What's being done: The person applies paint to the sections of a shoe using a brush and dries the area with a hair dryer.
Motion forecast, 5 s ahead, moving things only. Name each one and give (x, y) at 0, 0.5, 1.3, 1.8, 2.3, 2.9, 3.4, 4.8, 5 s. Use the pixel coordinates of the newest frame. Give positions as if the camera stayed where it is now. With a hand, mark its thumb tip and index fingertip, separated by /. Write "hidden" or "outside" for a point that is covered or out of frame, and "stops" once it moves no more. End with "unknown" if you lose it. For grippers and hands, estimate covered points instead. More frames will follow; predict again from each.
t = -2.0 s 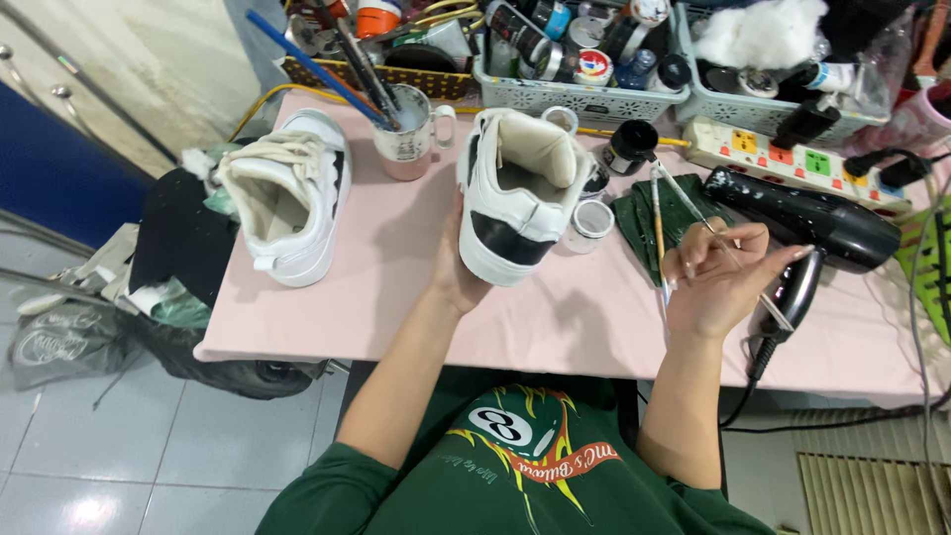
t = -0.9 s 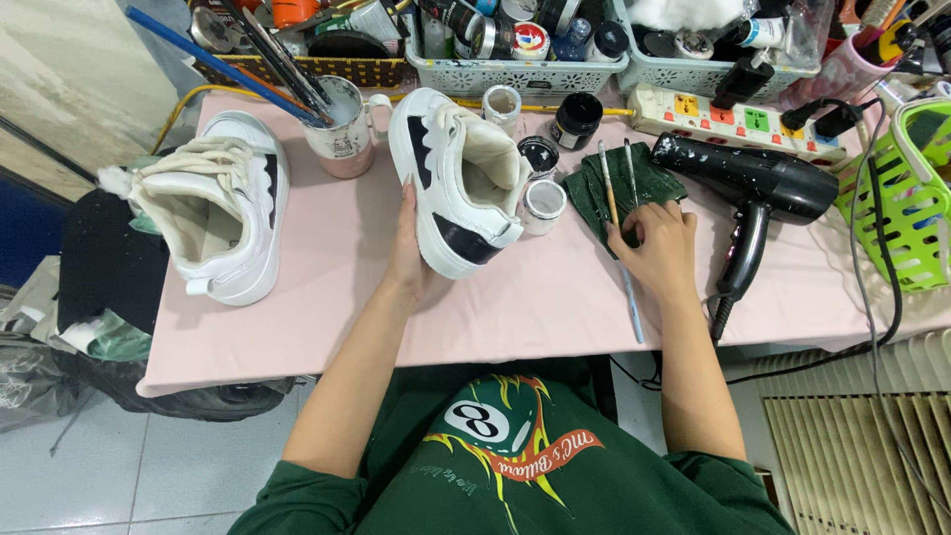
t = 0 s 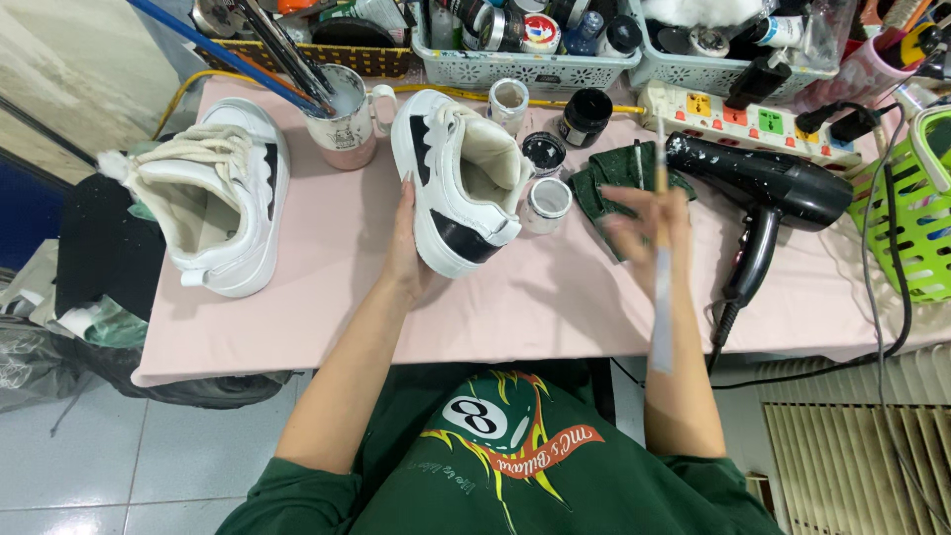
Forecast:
white sneaker with black panels: (458, 181) (453, 186) (472, 190) (467, 185) (476, 174) (506, 149) (388, 147) (365, 161) (352, 161)
long paintbrush with wood and light blue handle: (661, 230) (613, 219) (721, 254) (658, 233) (650, 249) (613, 272) stops
small jar of white paint: (545, 205) (558, 207) (639, 220) (599, 214) (578, 230) stops
black hair dryer: (764, 190) (764, 190) (764, 190) (764, 190) (764, 190) (775, 189) (813, 231) (774, 226) (776, 229)
left hand: (405, 182)/(441, 165) (406, 187)/(436, 168) (417, 197)/(453, 182) (415, 194)/(455, 176) (421, 184)/(464, 164) (489, 199)/(471, 164) (455, 207)/(387, 202) (428, 208)/(355, 220) (444, 201)/(359, 218)
right hand: (614, 216)/(645, 210) (548, 227)/(604, 207) (617, 249)/(706, 246) (587, 233)/(646, 212) (625, 244)/(625, 236) (750, 239)/(765, 244) (743, 276)/(800, 262) (715, 268)/(758, 261) (727, 270)/(766, 262)

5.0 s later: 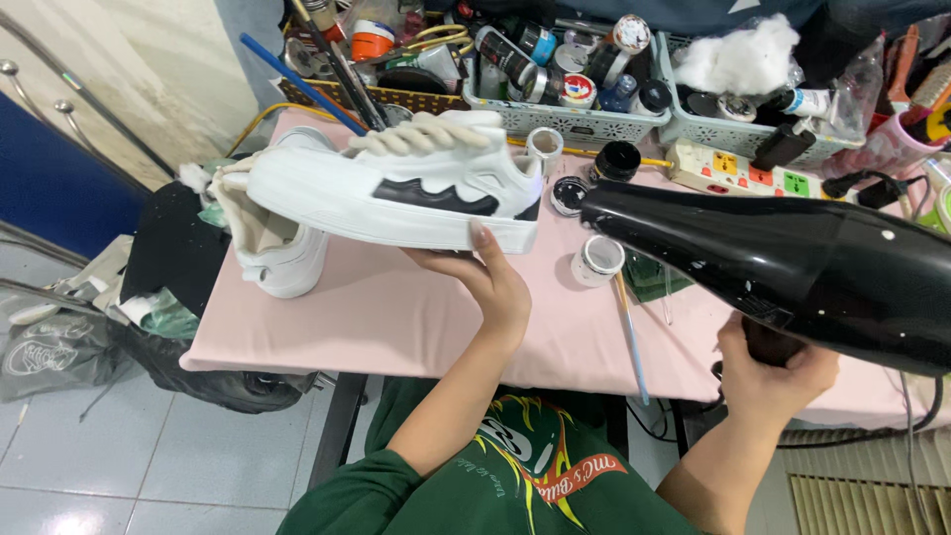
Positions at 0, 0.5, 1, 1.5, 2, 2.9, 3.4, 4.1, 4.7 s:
white sneaker with black panels: (401, 187) (421, 185) (448, 190) (431, 186) (476, 190) (522, 200) (469, 196) (517, 200) (507, 204)
black hair dryer: (780, 275) (763, 287) (779, 294) (750, 320) (801, 312) (787, 341) (756, 350) (785, 311) (761, 299)
left hand: (477, 228)/(400, 238) (473, 229)/(404, 231) (461, 233)/(409, 224) (480, 234)/(412, 238) (464, 234)/(430, 212) (473, 225)/(514, 194) (457, 242)/(436, 223) (469, 221)/(511, 197) (481, 228)/(510, 208)
right hand: (737, 314)/(775, 309) (720, 327)/(767, 313) (721, 330)/(776, 311) (789, 356)/(804, 302) (747, 344)/(819, 328) (745, 344)/(844, 348) (740, 343)/(879, 348) (726, 317)/(861, 313) (712, 319)/(815, 296)

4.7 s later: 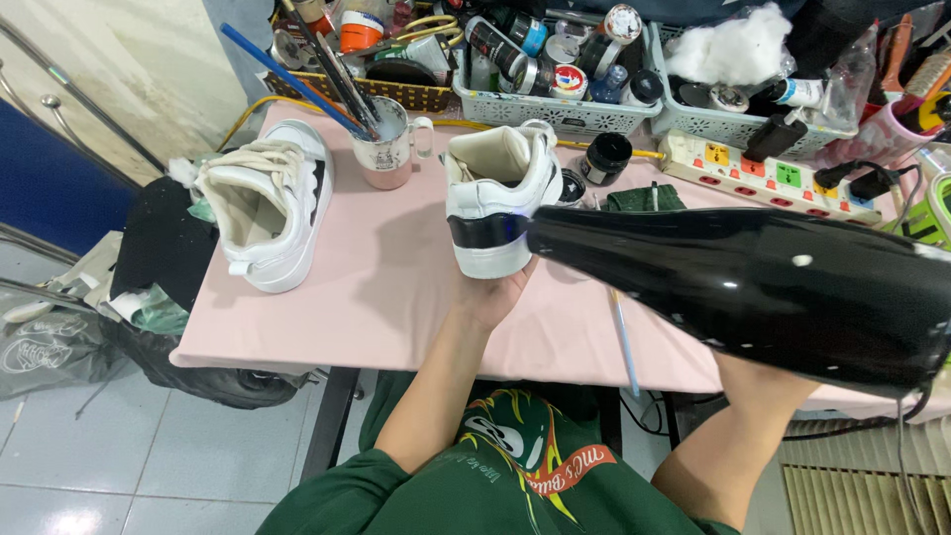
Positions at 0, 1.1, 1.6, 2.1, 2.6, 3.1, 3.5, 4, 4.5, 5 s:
white sneaker with black panels: (499, 196) (498, 197) (492, 189) (455, 187) (473, 190) (490, 193) (513, 202) (513, 195) (462, 187) (429, 195)
black hair dryer: (750, 290) (758, 300) (769, 351) (761, 334) (788, 331) (797, 312) (800, 288) (805, 304) (779, 329) (759, 286)
left hand: (473, 220)/(502, 200) (462, 218)/(508, 195) (468, 228)/(468, 200) (465, 240)/(430, 225) (462, 238)/(438, 216) (449, 227)/(474, 193) (473, 216)/(527, 196) (462, 221)/(507, 191) (454, 236)/(435, 209) (436, 241)/(399, 223)
right hand: (703, 311)/(805, 287) (707, 324)/(806, 299) (764, 339)/(889, 343) (763, 340)/(891, 349) (739, 341)/(863, 349) (742, 325)/(888, 341) (744, 318)/(781, 312) (745, 322)/(841, 309) (740, 328)/(867, 329) (706, 308)/(784, 292)

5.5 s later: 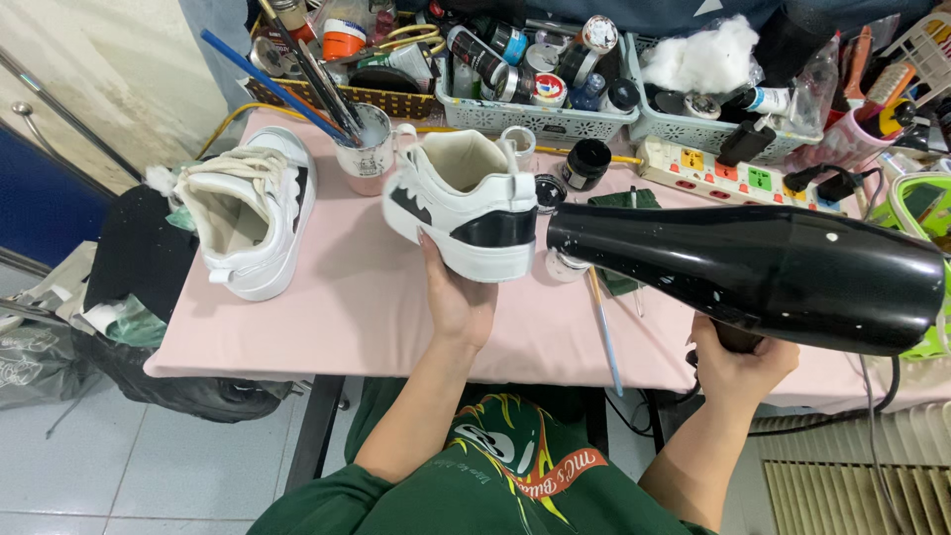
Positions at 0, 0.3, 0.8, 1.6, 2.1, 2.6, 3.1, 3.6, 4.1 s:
white sneaker with black panels: (464, 201) (489, 209) (486, 208) (491, 222) (475, 221) (482, 248) (475, 240) stops
long paintbrush with wood and light blue handle: (600, 300) (600, 300) (600, 300) (600, 300) (637, 288) (736, 297) (732, 309) (713, 315) (700, 321)
black hair dryer: (758, 276) (753, 269) (759, 280) (762, 237) stops
left hand: (422, 235)/(454, 204) (445, 234)/(485, 210) (443, 230)/(483, 203) (436, 237)/(474, 219) (420, 244)/(453, 223) (451, 253)/(435, 230) (434, 242)/(428, 229) (433, 252)/(420, 234) (460, 238)/(458, 211)
right hand: (704, 307)/(733, 300) (695, 306)/(730, 290) (707, 305)/(741, 293) (716, 269)/(743, 266) (623, 303)/(635, 279) (701, 316)/(709, 318) (743, 338)/(728, 311) (730, 350)/(712, 332) (724, 352)/(702, 341)

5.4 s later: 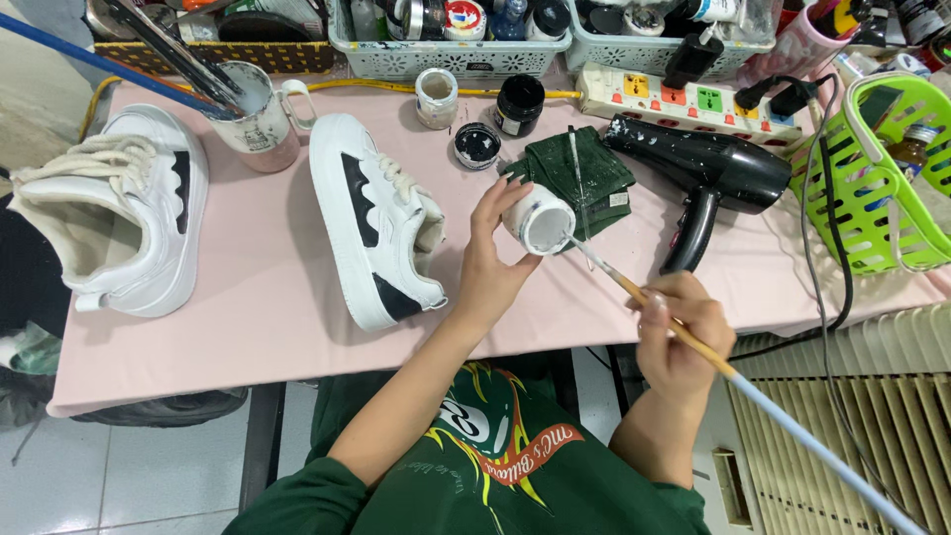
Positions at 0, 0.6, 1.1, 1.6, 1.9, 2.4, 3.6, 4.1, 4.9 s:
long paintbrush with wood and light blue handle: (737, 380) (668, 369) (737, 339) (734, 301) (723, 262) (734, 269) (747, 273) (751, 296) (576, 276)
small jar of white paint: (539, 220) (540, 225) (541, 225) (546, 223) (535, 218) (537, 215) (523, 208) (520, 211) (521, 218)
left hand: (549, 254)/(507, 184) (551, 258)/(502, 189) (550, 258)/(503, 186) (547, 253)/(523, 195) (536, 247)/(514, 191) (541, 244)/(521, 188) (522, 238)/(502, 177) (524, 240)/(494, 179) (301, 234)/(288, 220)
right hand: (657, 296)/(667, 309) (579, 275)/(591, 280) (627, 264)/(637, 271) (645, 240)/(647, 254) (694, 231)/(680, 252) (702, 238)/(686, 260) (678, 243)/(683, 248) (662, 247)/(670, 249) (513, 237)/(541, 237)

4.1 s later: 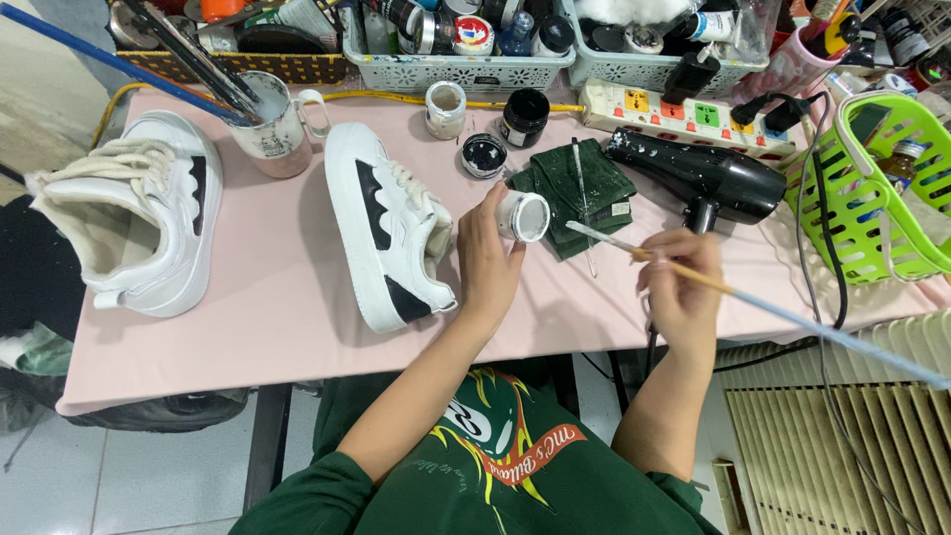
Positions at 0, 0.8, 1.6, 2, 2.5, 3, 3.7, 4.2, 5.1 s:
white sneaker with black panels: (388, 226) (388, 226) (389, 197) (391, 123) (401, 82) (397, 25) outside stops
long paintbrush with wood and light blue handle: (743, 297) (572, 278) (506, 268) (660, 241) (633, 85) (576, 130) (534, 157) (527, 162) (517, 162)
left hand: (525, 244)/(498, 185) (313, 232)/(301, 219) (360, 242)/(386, 222) (348, 176)/(342, 143) (363, 85)/(329, 39) (363, 53)/(331, 8) (365, 43)/outside (367, 49)/outside (362, 41)/outside
right hand: (657, 250)/(665, 252) (516, 239)/(543, 239) (438, 238)/(484, 237) (688, 217)/(662, 199) (618, 71)/(597, 89) (524, 116)/(533, 103) (483, 145)/(494, 123) (477, 149)/(485, 126) (466, 142)/(478, 122)

